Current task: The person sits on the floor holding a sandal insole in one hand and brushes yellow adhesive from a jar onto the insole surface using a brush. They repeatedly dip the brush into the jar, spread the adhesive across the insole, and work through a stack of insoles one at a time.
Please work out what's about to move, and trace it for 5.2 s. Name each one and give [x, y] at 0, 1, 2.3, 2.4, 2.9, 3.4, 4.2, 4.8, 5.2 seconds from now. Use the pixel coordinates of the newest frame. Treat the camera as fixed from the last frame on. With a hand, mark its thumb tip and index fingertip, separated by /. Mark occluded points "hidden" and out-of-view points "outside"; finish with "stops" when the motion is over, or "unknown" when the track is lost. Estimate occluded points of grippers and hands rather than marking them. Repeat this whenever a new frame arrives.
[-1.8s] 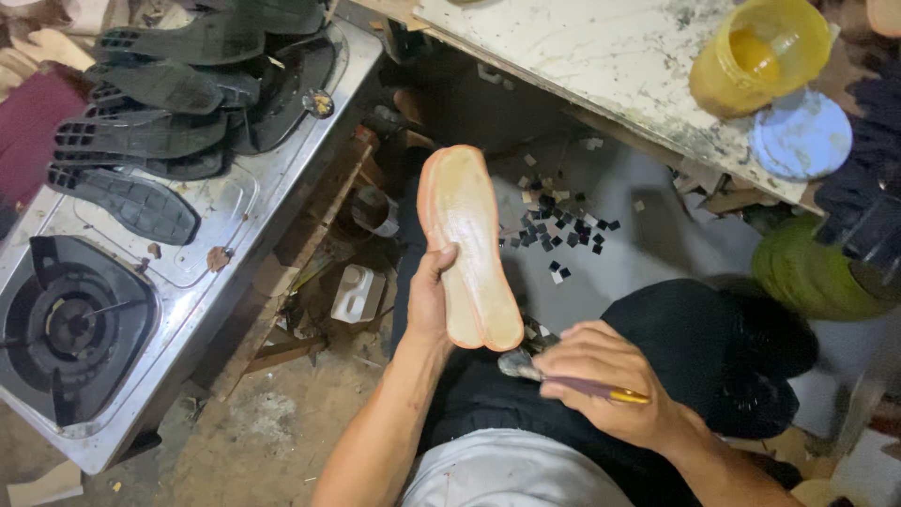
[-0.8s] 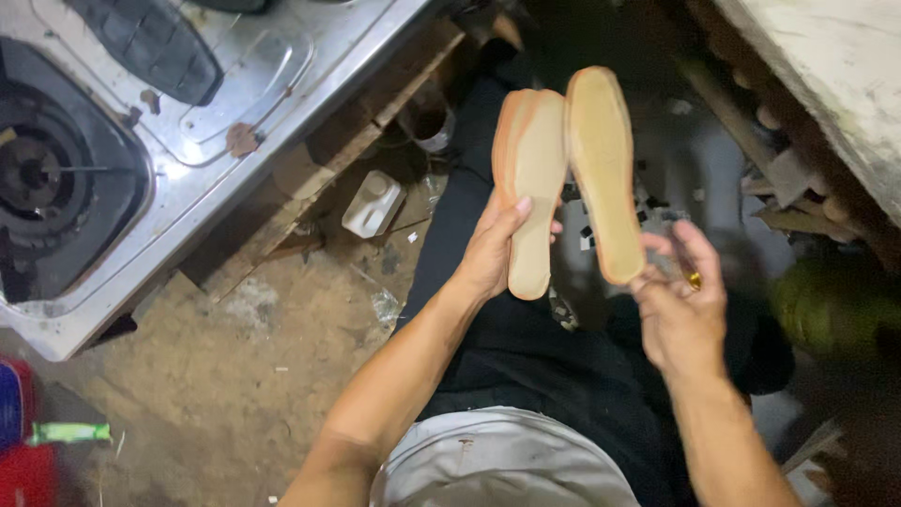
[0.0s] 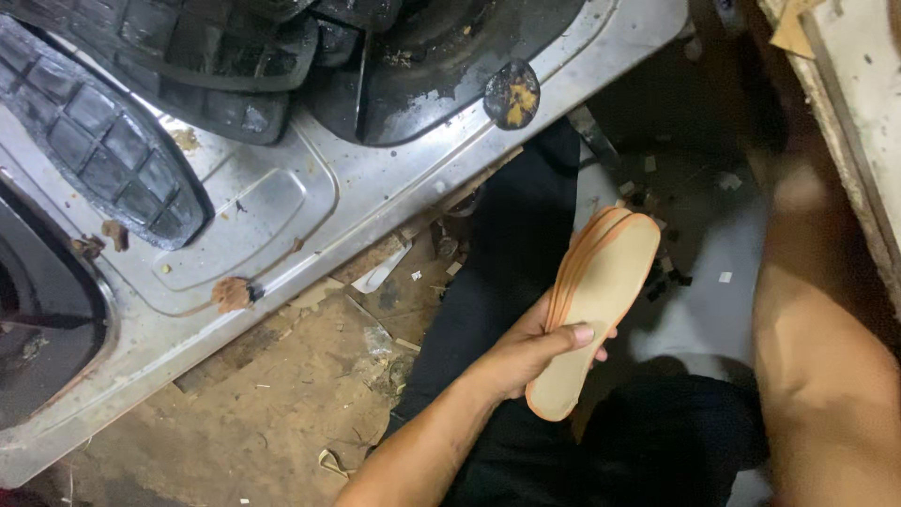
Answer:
glue brush with yellow-tipped handle: hidden [712, 373] outside outside outside outside outside outside outside
tan insole with orange rim: [597, 313] [589, 340] [606, 481] outside outside outside outside outside outside
left hand: [587, 331]/[599, 293] [587, 350]/[602, 317] [601, 480]/[624, 448] outside/[644, 478] outside outside outside/[615, 480] outside/[588, 460] outside/[646, 506]
right hand: [768, 135]/[812, 106] [695, 382]/[695, 361] outside outside outside outside outside outside outside

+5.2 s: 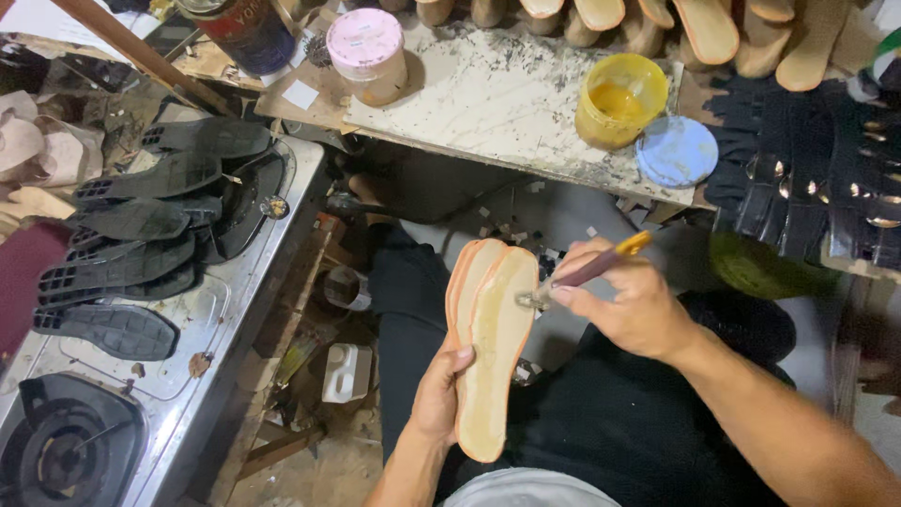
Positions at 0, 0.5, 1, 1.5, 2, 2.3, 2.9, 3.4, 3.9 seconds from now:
glue brush with yellow-tipped handle: [587, 270] [563, 309] [532, 391] [563, 259] [522, 381] [590, 321] [515, 299] hidden hidden
tan insole with orange rim: [496, 352] [501, 341] [475, 315] [495, 332] [461, 304] [409, 282] [440, 273] [458, 149] hidden
tan insole with orange rim: hidden hidden [445, 296] [465, 310] [428, 288] [373, 284] [412, 292] [425, 259] [425, 249]
left hand: [467, 352]/[485, 312] [476, 348]/[489, 305] [451, 318]/[459, 285] [466, 342]/[474, 295] [437, 313]/[439, 276] [390, 306]/[381, 267] [423, 300]/[408, 270] [425, 268]/[426, 249] [420, 254]/[432, 242]
right hand: [569, 282]/[571, 268] [542, 333]/[541, 316] [507, 405]/[503, 380] [529, 280]/[532, 268] [500, 402]/[494, 381] [554, 333]/[551, 318] [510, 328]/[506, 277] [491, 183]/[501, 147] [452, 108]/[454, 94]

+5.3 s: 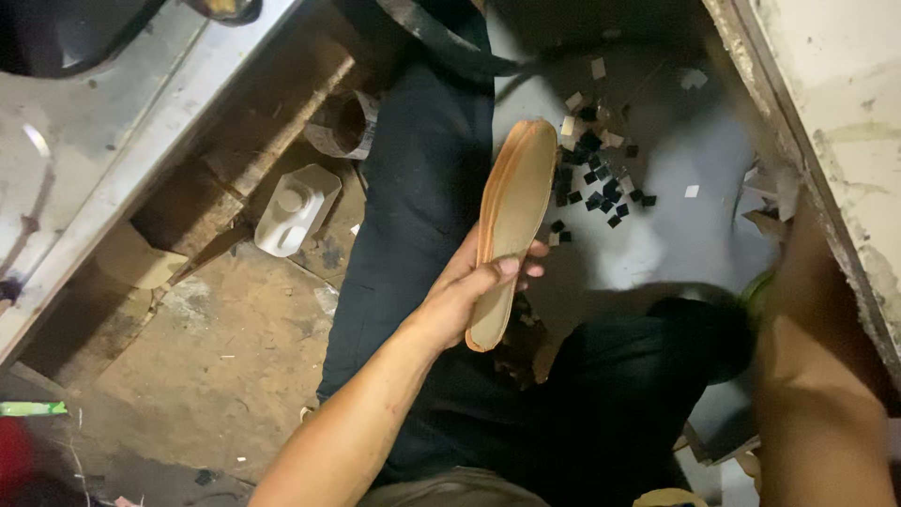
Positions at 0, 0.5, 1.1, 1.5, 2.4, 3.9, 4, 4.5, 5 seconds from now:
tan insole with orange rim: [512, 232] [521, 240] [513, 236] [517, 237] [517, 257] outside outside outside [541, 505]
left hand: [510, 267]/[523, 217] [515, 273]/[529, 229] [508, 272]/[523, 221] [512, 275]/[526, 226] [508, 266]/[530, 248] outside/[552, 501] outside outside [509, 500]/[578, 483]
right hand: [843, 38]/[850, 40] [815, 84]/[844, 82] [775, 118]/[805, 95] [792, 122]/[824, 105] [616, 304]/[622, 283] outside outside outside outside

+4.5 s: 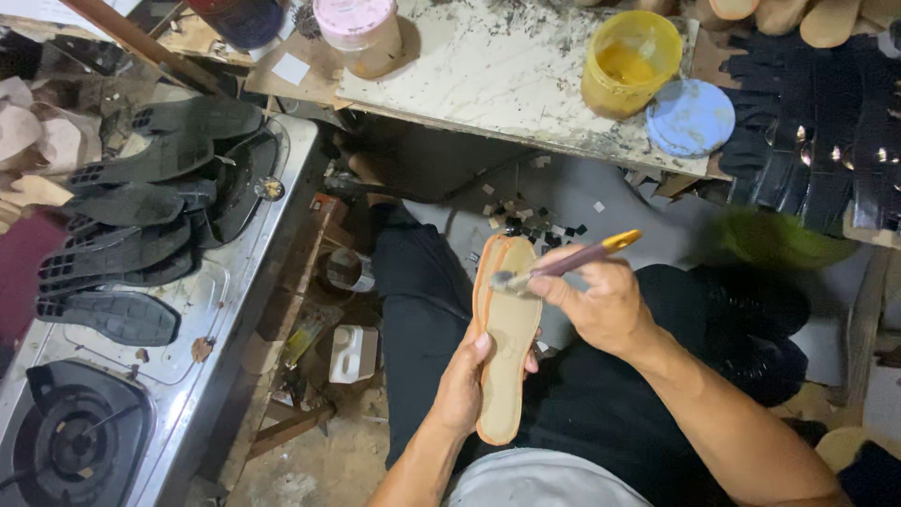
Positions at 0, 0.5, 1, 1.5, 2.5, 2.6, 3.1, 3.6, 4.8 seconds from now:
glue brush with yellow-tipped handle: [566, 263] [525, 353] [658, 223] [660, 22] [596, 238] [589, 244] [539, 342] [604, 252] [533, 298]
tan insole with orange rim: [508, 338] [484, 303] [436, 299] [450, 333] [498, 333] [498, 332] [482, 299] [471, 300] [450, 271]
tan insole with orange rim: hidden hidden hidden [419, 310] [466, 315] [465, 311] [445, 284] [435, 280] [406, 285]
left hand: [483, 335]/[517, 309] [455, 300]/[497, 281] [408, 304]/[433, 273] [424, 328]/[445, 294] [471, 332]/[485, 281] [472, 331]/[485, 281] [455, 296]/[462, 260] [444, 305]/[445, 251] [420, 290]/[412, 251]
right hand: [535, 283]/[540, 267] [506, 376]/[502, 355] [615, 234]/[608, 231] [640, 53]/[657, 37] [560, 248]/[571, 232] [556, 261]/[563, 243] [518, 365]/[517, 344] [559, 262]/[565, 247] [523, 335]/[523, 277]

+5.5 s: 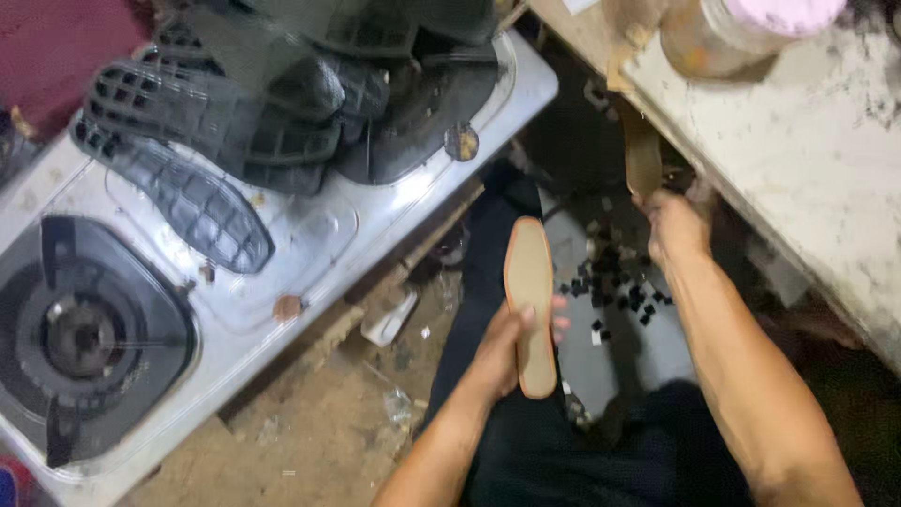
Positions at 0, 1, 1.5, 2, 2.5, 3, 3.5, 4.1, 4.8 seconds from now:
glue brush with yellow-tipped handle: hidden hidden [679, 321] outside outside outside outside outside outside
tan insole with orange rim: [531, 306] [523, 286] [532, 311] [598, 435] [587, 485] outside outside outside outside
left hand: [527, 307]/[546, 290] [518, 286]/[543, 271] [528, 305]/[539, 279] [601, 443]/[616, 375] [599, 495]/[607, 397] outside/[720, 447] outside/[727, 458] [701, 505]/[721, 443] outside/[692, 418]
right hand: [649, 193]/[689, 153] [625, 97]/[636, 86] [662, 324]/[653, 320] outside outside outside/[849, 491] outside/[771, 506] outside outside

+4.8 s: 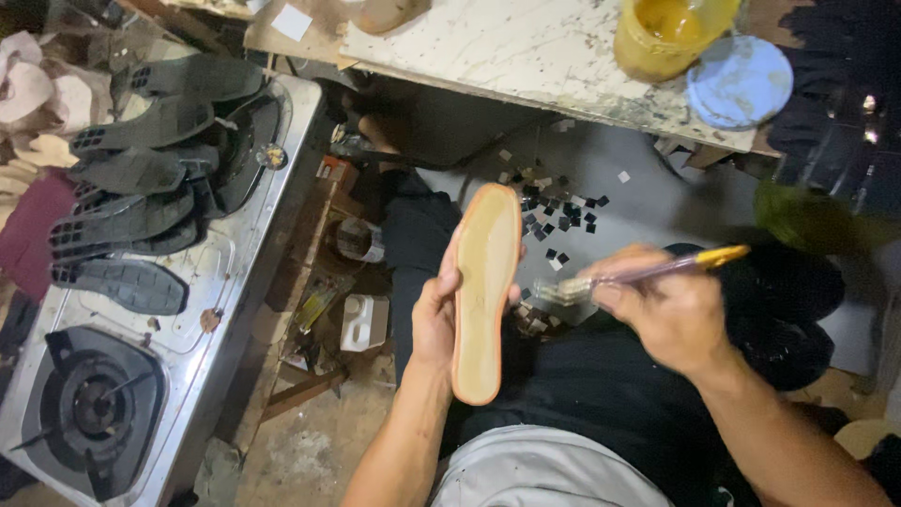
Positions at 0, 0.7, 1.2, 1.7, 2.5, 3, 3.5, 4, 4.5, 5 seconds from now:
glue brush with yellow-tipped handle: [641, 275] [562, 327] [582, 309] [544, 375] [561, 327] [578, 335] [543, 279] [530, 171] hidden hidden
tan insole with orange rim: [484, 293] [503, 311] [508, 296] [478, 276] [503, 301] [468, 272] [466, 246] [473, 150] hidden hidden
left hand: [454, 274]/[477, 218] [478, 288]/[505, 232] [475, 276]/[500, 242] [452, 269]/[478, 230] [475, 295]/[503, 246] [441, 268]/[452, 220] [444, 257]/[431, 212] [421, 226]/[427, 205] [421, 207]/[443, 194] [412, 198]/[433, 184]
right hand: [601, 290]/[594, 276] [560, 347]/[543, 321] [550, 328]/[549, 306] [521, 384]/[516, 364] [545, 313]/[545, 293] [540, 348]/[544, 329] [531, 320]/[540, 258] [520, 197]/[529, 143] [410, 51]/[426, 16] [408, 48]/[423, 12]

